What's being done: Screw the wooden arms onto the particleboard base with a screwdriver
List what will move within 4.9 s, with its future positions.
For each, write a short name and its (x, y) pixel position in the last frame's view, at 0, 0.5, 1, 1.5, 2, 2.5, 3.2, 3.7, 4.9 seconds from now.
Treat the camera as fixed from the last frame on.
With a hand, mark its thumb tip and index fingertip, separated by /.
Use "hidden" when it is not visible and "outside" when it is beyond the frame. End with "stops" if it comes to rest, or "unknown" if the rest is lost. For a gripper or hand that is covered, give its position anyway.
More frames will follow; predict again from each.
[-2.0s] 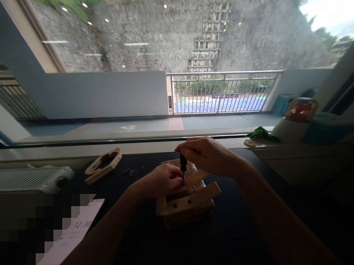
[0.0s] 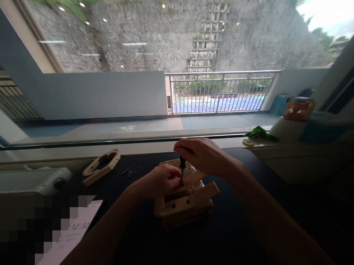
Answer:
right hand: (181, 148)/(176, 153) (181, 152)/(177, 156) (180, 156)/(173, 156) (180, 156)/(178, 158) (178, 155)/(177, 158) (179, 155)/(174, 157) (179, 153)/(175, 155) stops

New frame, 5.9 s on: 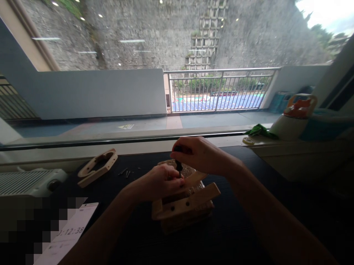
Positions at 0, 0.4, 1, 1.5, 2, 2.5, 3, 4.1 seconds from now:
left hand: (186, 181)/(177, 194) (184, 182)/(181, 190) (183, 185)/(182, 188) (178, 183)/(181, 188) stops
right hand: (173, 155)/(176, 156) (176, 152)/(172, 155) (176, 154)/(170, 158) (173, 153)/(172, 155) (176, 152)/(175, 156) (176, 154)/(172, 160) (175, 154)/(175, 159) (180, 150)/(179, 156)

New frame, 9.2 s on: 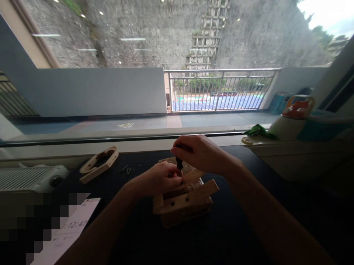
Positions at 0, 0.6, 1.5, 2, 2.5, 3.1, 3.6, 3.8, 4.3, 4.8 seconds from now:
left hand: (182, 181)/(182, 185) (174, 163)/(177, 162) (165, 176)/(169, 175) stops
right hand: (174, 152)/(176, 155) (178, 151)/(181, 157) (182, 160)/(179, 164) (177, 161)/(177, 161) (174, 156)/(181, 162) (176, 158)/(179, 163) (178, 155)/(174, 160) (176, 154)/(177, 159) (177, 157)/(172, 160) (174, 156)/(178, 162)

